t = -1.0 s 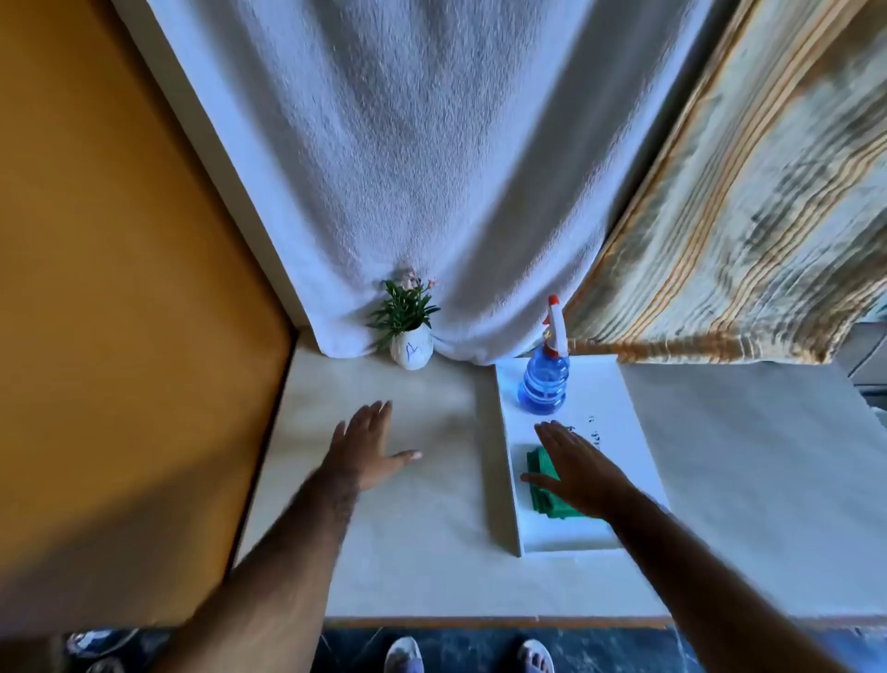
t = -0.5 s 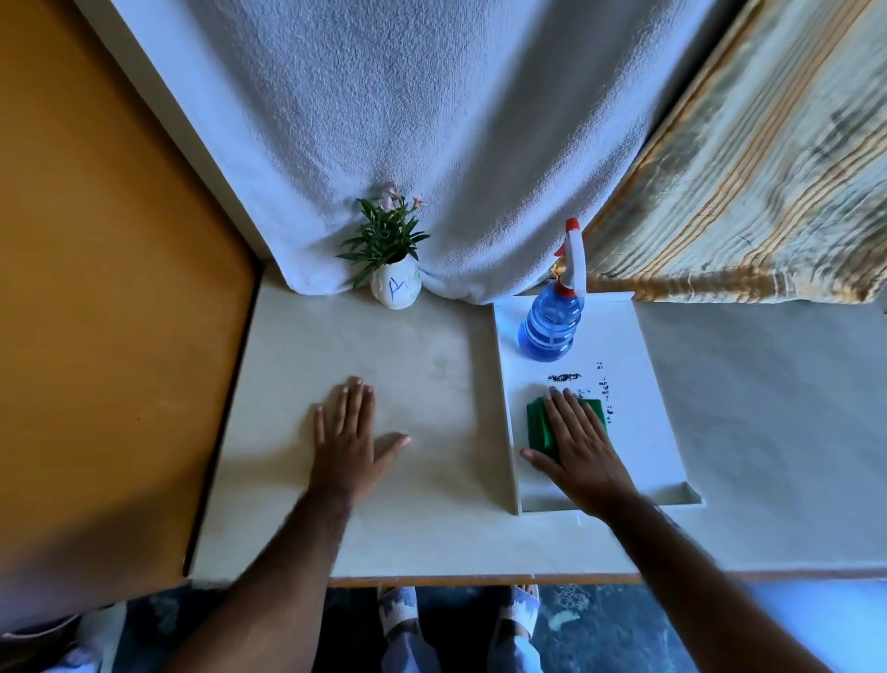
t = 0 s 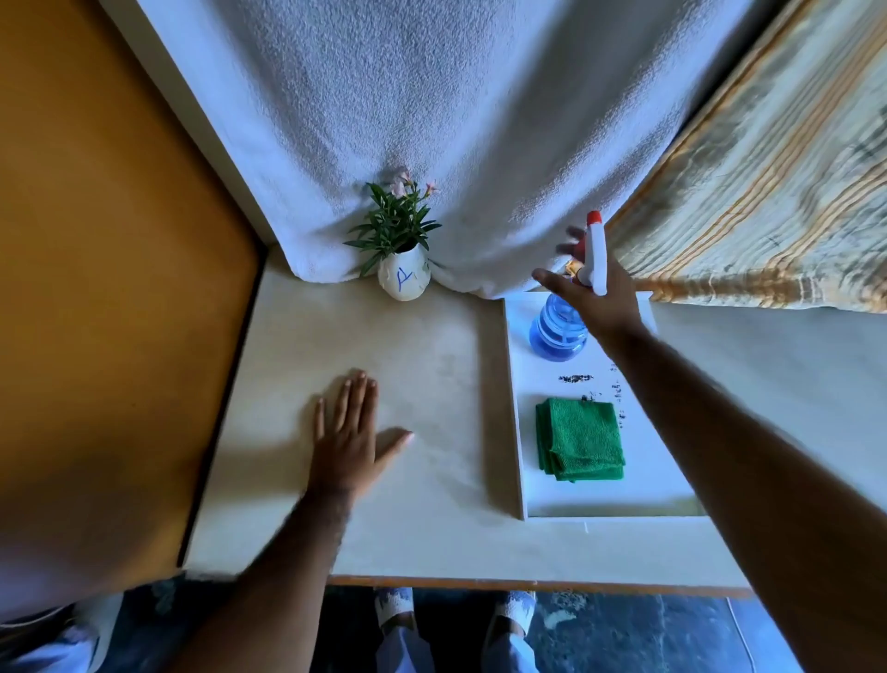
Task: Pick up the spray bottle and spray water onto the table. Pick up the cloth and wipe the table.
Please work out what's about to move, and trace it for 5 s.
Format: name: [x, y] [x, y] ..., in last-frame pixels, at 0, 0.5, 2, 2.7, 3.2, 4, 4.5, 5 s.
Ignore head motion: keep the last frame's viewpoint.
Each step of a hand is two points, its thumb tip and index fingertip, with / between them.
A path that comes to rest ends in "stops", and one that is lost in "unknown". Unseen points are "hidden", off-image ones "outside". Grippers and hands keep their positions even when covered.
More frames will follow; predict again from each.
blue spray bottle: [568, 311] [564, 295] [458, 344] [567, 296] stops
folded green cloth: [581, 438] [581, 438] [581, 438] [581, 438] [581, 438] [566, 429] [405, 341] [384, 297]
right hand: [539, 272]/[571, 224] [550, 270]/[553, 262] [427, 300]/[429, 296] [551, 257]/[564, 241] [556, 329]/[602, 304] [597, 453]/[562, 405] [419, 348]/[395, 340] [400, 304]/[378, 299]

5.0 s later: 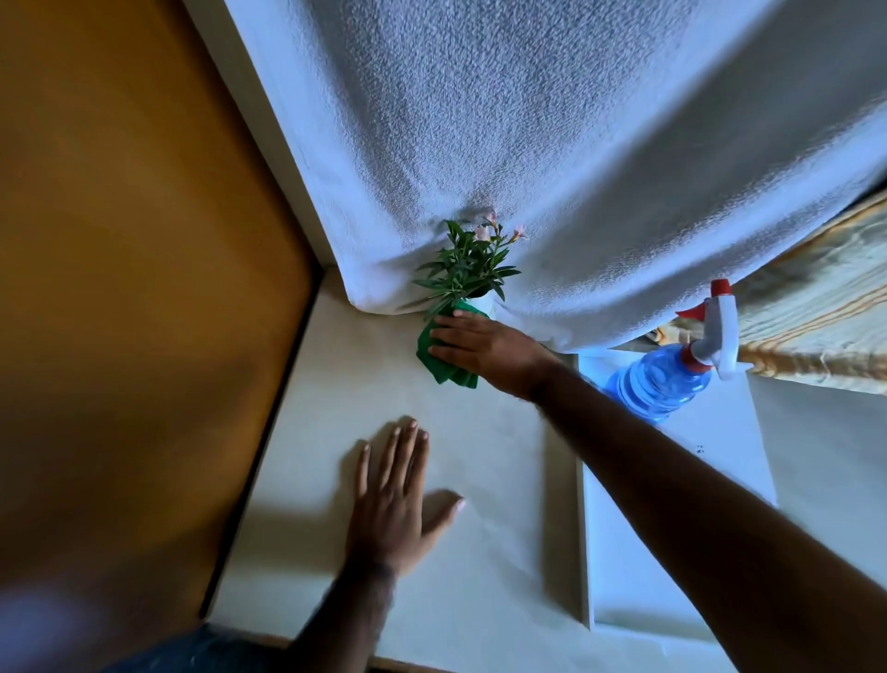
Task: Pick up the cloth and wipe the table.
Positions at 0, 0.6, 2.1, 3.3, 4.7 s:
folded green cloth: [449, 346] [438, 365] [466, 357] [463, 360] [568, 478]
right hand: [464, 352]/[441, 344] [472, 366]/[425, 364] [481, 372]/[456, 362] [473, 376]/[457, 360] [577, 458]/[561, 429]

